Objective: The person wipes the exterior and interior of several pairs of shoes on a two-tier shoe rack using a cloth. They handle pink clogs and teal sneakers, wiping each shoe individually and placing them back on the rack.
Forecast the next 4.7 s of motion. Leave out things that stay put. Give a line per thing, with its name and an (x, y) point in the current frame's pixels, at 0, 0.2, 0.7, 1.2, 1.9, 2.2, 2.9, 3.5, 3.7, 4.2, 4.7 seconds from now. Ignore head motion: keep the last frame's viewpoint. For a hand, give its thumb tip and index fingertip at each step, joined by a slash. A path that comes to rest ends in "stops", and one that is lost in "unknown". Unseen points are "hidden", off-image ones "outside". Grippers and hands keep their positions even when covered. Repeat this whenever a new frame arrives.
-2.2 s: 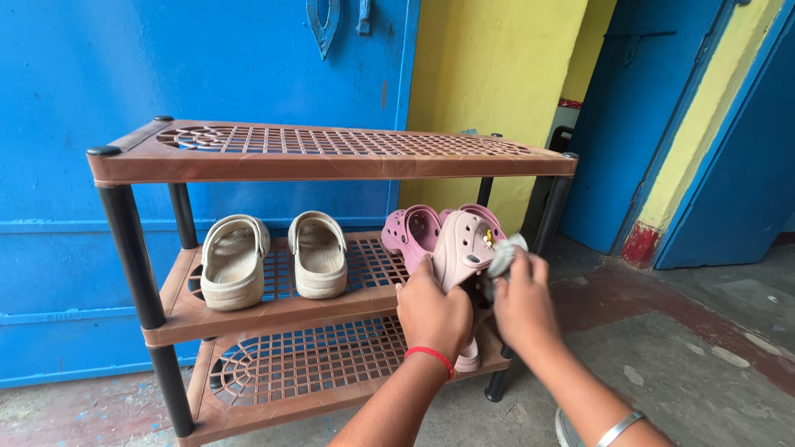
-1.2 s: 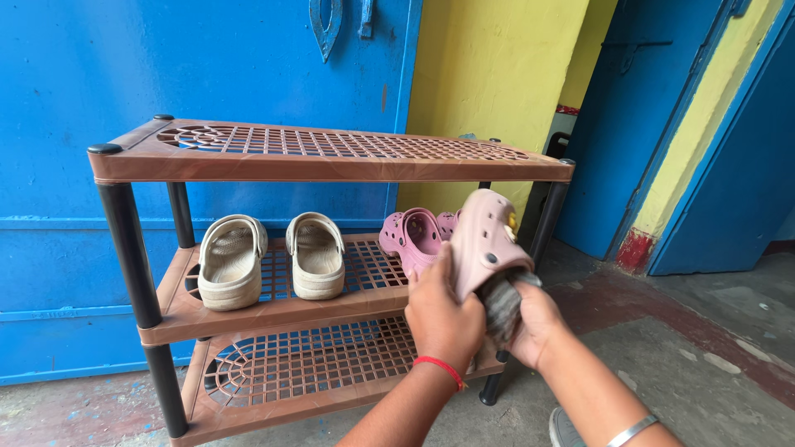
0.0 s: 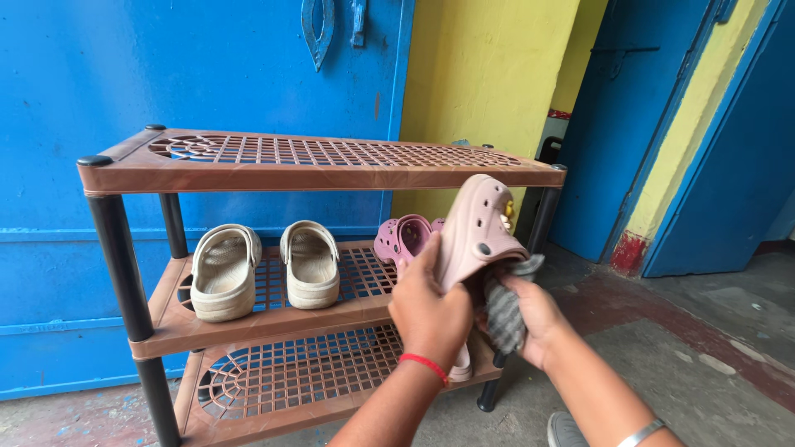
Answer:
light pink clog with yellow flower charm: (472, 248) (469, 250) (473, 267) (457, 242) (455, 240) (456, 254) (459, 265) (446, 290) (448, 288) (468, 271) (458, 281)
gray striped cloth: (506, 308) (507, 322) (513, 269) (465, 347) (478, 300) (507, 271) (497, 284) (525, 324) (478, 285) (495, 329) (493, 275)
left hand: (449, 281)/(434, 229) (439, 291)/(423, 248) (453, 304)/(446, 252) (429, 283)/(407, 236) (423, 284)/(409, 241) (423, 292)/(412, 253) (437, 296)/(431, 254) (416, 301)/(404, 271) (435, 307)/(428, 279) (438, 295)/(429, 256) (448, 313)/(439, 272)
right hand: (499, 270)/(487, 281) (487, 289)/(483, 294) (501, 304)/(512, 256) (445, 308)/(436, 323) (468, 274)/(498, 268) (492, 259)/(527, 237) (492, 286)/(508, 259) (507, 312)/(530, 291) (485, 327)/(462, 272) (492, 289)/(485, 297) (499, 305)/(472, 260)

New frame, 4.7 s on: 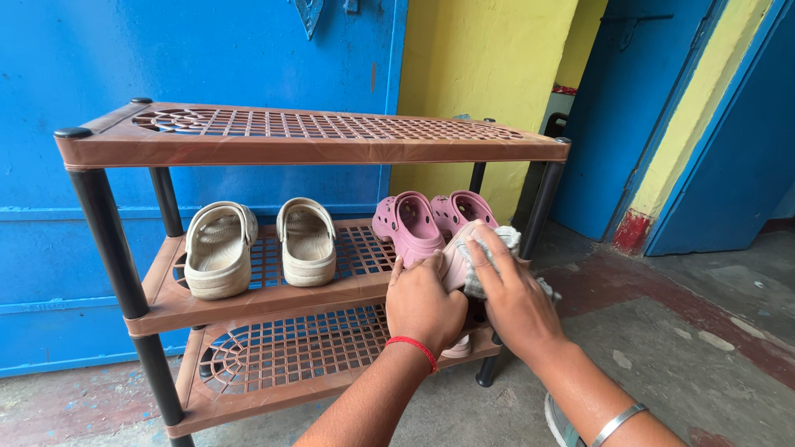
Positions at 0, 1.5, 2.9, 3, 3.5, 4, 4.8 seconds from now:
light pink clog with yellow flower charm: (457, 261) (482, 315) (457, 273) (455, 289) (446, 254) (470, 292) (421, 258)
gray striped cloth: (494, 255) (475, 262) (514, 244) (517, 255) (484, 296) (524, 285) (450, 312)
left hand: (447, 293)/(438, 251) (450, 310)/(460, 275) (402, 279)/(408, 254) (401, 284)/(416, 258) (389, 272)/(401, 247) (418, 296)/(433, 280) (393, 301)/(401, 294)
right hand: (500, 285)/(473, 239) (504, 277)/(487, 258) (519, 279)/(506, 255) (520, 280)/(507, 256) (488, 281)/(485, 267) (536, 245)/(529, 234) (450, 292)/(444, 270)

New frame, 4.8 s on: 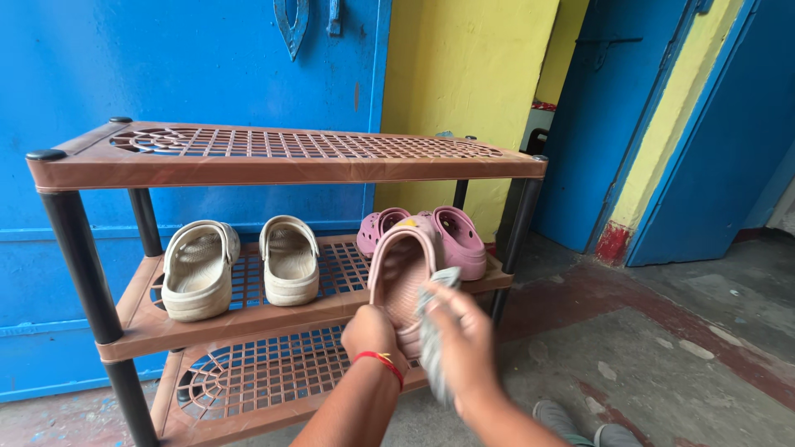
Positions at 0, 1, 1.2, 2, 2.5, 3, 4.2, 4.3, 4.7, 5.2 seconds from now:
light pink clog with yellow flower charm: (405, 276) (423, 286) (394, 269) (428, 256) (427, 255) (434, 261) (434, 296) (451, 317) (463, 315) (480, 330)
gray striped cloth: (434, 329) (462, 321) (433, 334) (469, 310) (468, 319) (482, 278) (511, 286) (488, 279) (522, 292) (544, 311)
left hand: (377, 319)/(385, 312) (394, 317)/(401, 312) (364, 301)/(368, 291) (381, 287)/(389, 267) (381, 284)/(385, 261) (385, 281)/(390, 265) (386, 300)/(404, 269) (405, 311)/(428, 281) (421, 320)/(446, 291) (425, 327)/(455, 303)
right hand: (433, 310)/(427, 287) (467, 287)/(460, 282) (431, 312)/(427, 299) (455, 291)/(462, 286) (449, 298)/(457, 292) (481, 264)/(487, 252) (517, 251)/(517, 241) (494, 264)/(496, 244) (514, 260)/(510, 251) (551, 268)/(541, 265)

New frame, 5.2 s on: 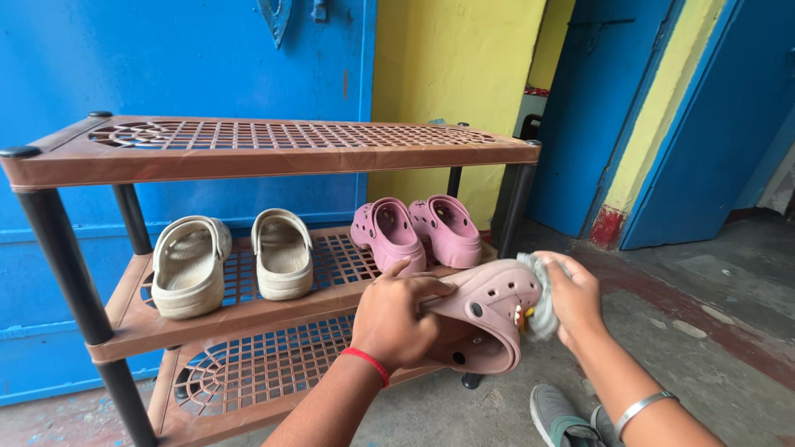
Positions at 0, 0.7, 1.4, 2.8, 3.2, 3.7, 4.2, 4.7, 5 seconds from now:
light pink clog with yellow flower charm: (475, 317) (453, 317) (476, 291) (460, 265) (452, 267) (419, 254) (428, 259) (421, 255) (419, 267)
gray striped cloth: (539, 296) (540, 302) (546, 268) hidden (455, 308) (411, 305) (476, 298) (445, 305) (455, 254)
left hand: (419, 316)/(449, 290) (388, 304)/(417, 286) (411, 304)/(427, 284) (425, 297)/(424, 260) (412, 298)/(410, 269) (374, 283)/(370, 252) (391, 287)/(394, 255) (374, 275)/(375, 249) (390, 284)/(390, 258)
right hand: (545, 253)/(535, 250) (553, 264)/(547, 264) (550, 259)/(541, 258) (456, 295)/(454, 286) (470, 295)/(462, 275) (421, 311)/(416, 279) (450, 303)/(431, 295) (450, 310)/(425, 300) (486, 264)/(457, 242)

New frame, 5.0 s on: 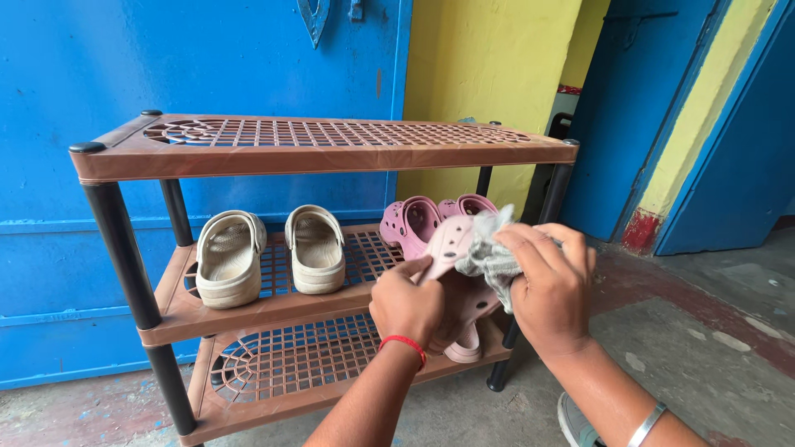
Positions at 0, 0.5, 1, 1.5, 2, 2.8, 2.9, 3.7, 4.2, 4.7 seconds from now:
light pink clog with yellow flower charm: (455, 267) (464, 255) (482, 252) (465, 247) (442, 266) (435, 290) (424, 295) (445, 299) (468, 320) (492, 344)
gray striped cloth: (493, 255) (501, 258) (515, 303) (502, 312) (503, 333) (521, 272) (507, 269) (505, 327) (546, 330) (545, 309)
left hand: (426, 282)/(425, 257) (436, 286)/(440, 253) (438, 290)/(441, 255) (488, 259)/(490, 259) (426, 255)/(450, 260) (500, 282)/(482, 300) (478, 267)/(472, 288) (485, 276)/(467, 301) (484, 277)/(457, 290) (495, 289)/(473, 299)
right hand: (525, 265)/(496, 243) (506, 276)/(517, 259) (507, 270)/(506, 285) (494, 275)/(521, 264) (495, 319)/(489, 291) (525, 257)/(537, 238) (508, 265)/(517, 247) (495, 287)/(491, 269) (527, 292)/(512, 283) (516, 290)/(504, 286)

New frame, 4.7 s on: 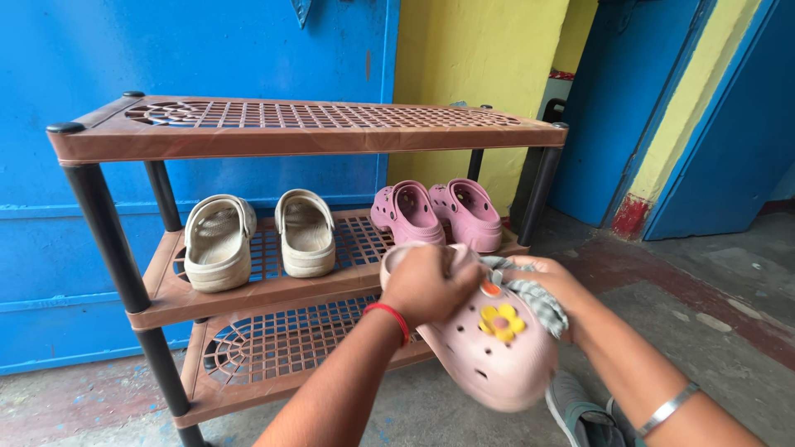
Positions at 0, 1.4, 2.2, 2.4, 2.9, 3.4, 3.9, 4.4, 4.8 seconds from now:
light pink clog with yellow flower charm: (478, 325) (482, 296) (488, 307) (461, 299) (439, 283) (439, 283) (437, 288) (401, 284) (403, 293)
gray striped cloth: (532, 293) (540, 244) (554, 253) (504, 242) (474, 270) (485, 234) (504, 241) (466, 282) (456, 277)
left hand: (482, 272)/(460, 283) (507, 259)/(517, 267) (518, 279)/(521, 294) (482, 257)/(496, 266) (439, 227)/(460, 244) (469, 227)/(476, 229) (502, 258)/(490, 275) (458, 235)/(469, 264) (437, 226)/(447, 259)
right hand: (503, 275)/(492, 271) (551, 213)/(557, 214) (564, 227)/(569, 211) (520, 225)/(522, 214) (478, 249)/(477, 233) (480, 238)/(477, 219) (518, 222)/(509, 210) (472, 251)/(455, 230) (458, 265)/(443, 237)

